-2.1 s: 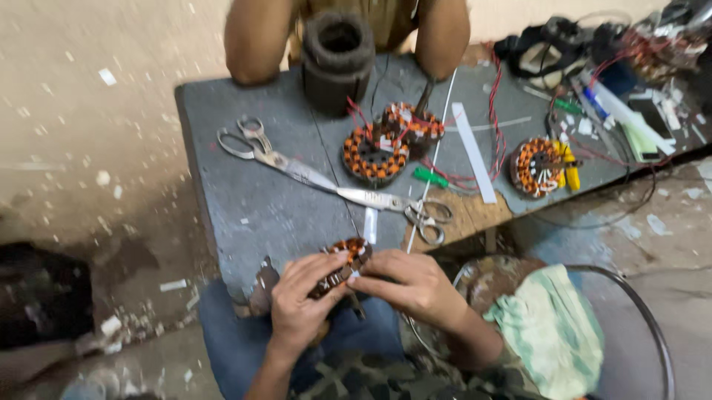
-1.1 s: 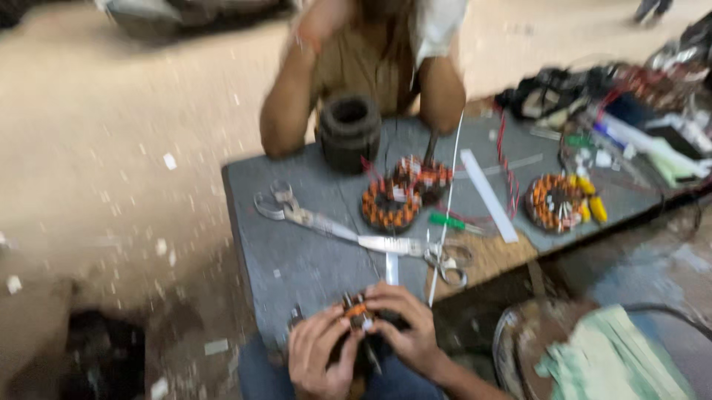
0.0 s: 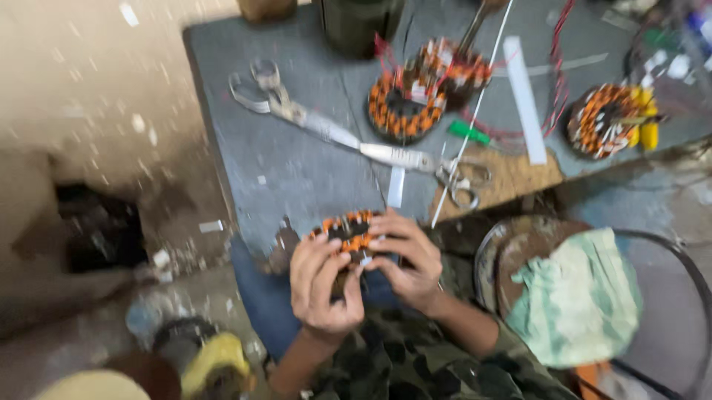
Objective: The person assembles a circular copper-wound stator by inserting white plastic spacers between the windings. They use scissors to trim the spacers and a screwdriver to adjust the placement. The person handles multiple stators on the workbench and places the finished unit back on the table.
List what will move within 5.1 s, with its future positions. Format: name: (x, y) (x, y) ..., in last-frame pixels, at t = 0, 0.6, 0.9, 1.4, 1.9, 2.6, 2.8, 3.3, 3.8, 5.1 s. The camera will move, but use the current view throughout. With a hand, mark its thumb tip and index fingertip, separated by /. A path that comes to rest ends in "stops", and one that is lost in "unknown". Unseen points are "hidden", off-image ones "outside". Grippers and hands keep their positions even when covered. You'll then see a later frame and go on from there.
copper-wound stator: (350, 237) (350, 239) (350, 231) (347, 234) (352, 236) (350, 237) (348, 237) (351, 228) (344, 224) (333, 196)
left hand: (351, 262)/(343, 253) (360, 264)/(349, 257) (354, 250)/(342, 241) (355, 256)/(343, 244) (359, 265)/(346, 255) (360, 263)/(349, 252) (359, 258)/(347, 249) (348, 229)/(318, 201) (353, 244)/(332, 220) (320, 185)/(314, 176)
right hand: (364, 262)/(376, 242) (372, 263)/(385, 245) (368, 241)/(376, 227) (364, 249)/(373, 232) (368, 261)/(378, 246) (368, 257)/(378, 245) (367, 253)/(377, 239) (375, 228)/(382, 214) (376, 219)/(377, 219) (462, 179)/(457, 167)

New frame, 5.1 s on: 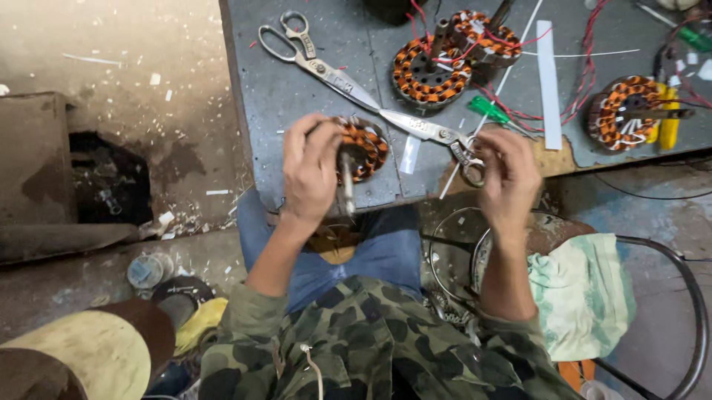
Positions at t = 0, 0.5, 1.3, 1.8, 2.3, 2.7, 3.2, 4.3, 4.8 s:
copper-wound stator: (349, 150) (335, 139) stops
large steel scissors: (443, 134) (441, 137) (516, 222) (426, 234) (420, 223) (420, 222) (425, 224) (442, 128) (442, 131)
short white plastic strip: (409, 154) (409, 154) (427, 172) (429, 169) (428, 165) (412, 141) stops
small white plastic spacer: hidden hidden hidden hidden hidden (405, 168) (405, 169) (387, 208) (403, 223)
left hand: (338, 139)/(334, 127) (306, 128)/(298, 110) (406, 200)/(408, 188) (403, 178)/(399, 161) (406, 173)/(399, 155) (407, 174)/(401, 155) (403, 175)/(394, 145) (382, 208)/(389, 199) (400, 226)/(397, 213)
right hand: (478, 152)/(475, 137) (475, 170)/(467, 142) (470, 248)/(491, 222) (422, 281)/(420, 223) (408, 261)/(417, 212) (405, 257)/(416, 212) (414, 262)/(419, 212) (459, 166)/(457, 119) (412, 223)/(411, 214)

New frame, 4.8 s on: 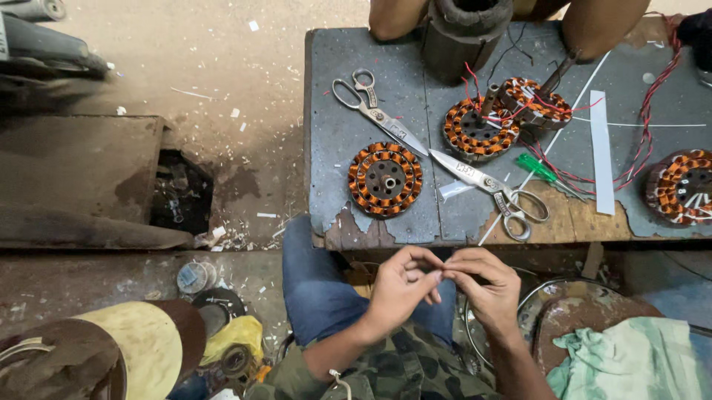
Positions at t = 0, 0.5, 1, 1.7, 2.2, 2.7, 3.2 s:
copper-wound stator: (385, 179) (388, 174) (400, 231) (399, 231) (399, 231) (405, 235) (396, 226)
small white plastic spacer: (442, 270) (490, 249) (439, 249) (419, 240) (421, 239) stops
left hand: (438, 272)/(436, 259) (382, 145)/(364, 122) (400, 251)/(399, 213) (403, 252)/(404, 218) (410, 245)/(414, 221) (410, 247)/(417, 220) (402, 240)/(409, 212)
right hand: (450, 272)/(451, 263) (501, 251)/(502, 237) (447, 253)/(453, 249) (424, 243)/(426, 242) (423, 248)/(420, 244) (424, 256)/(422, 244) (434, 255)/(423, 243)

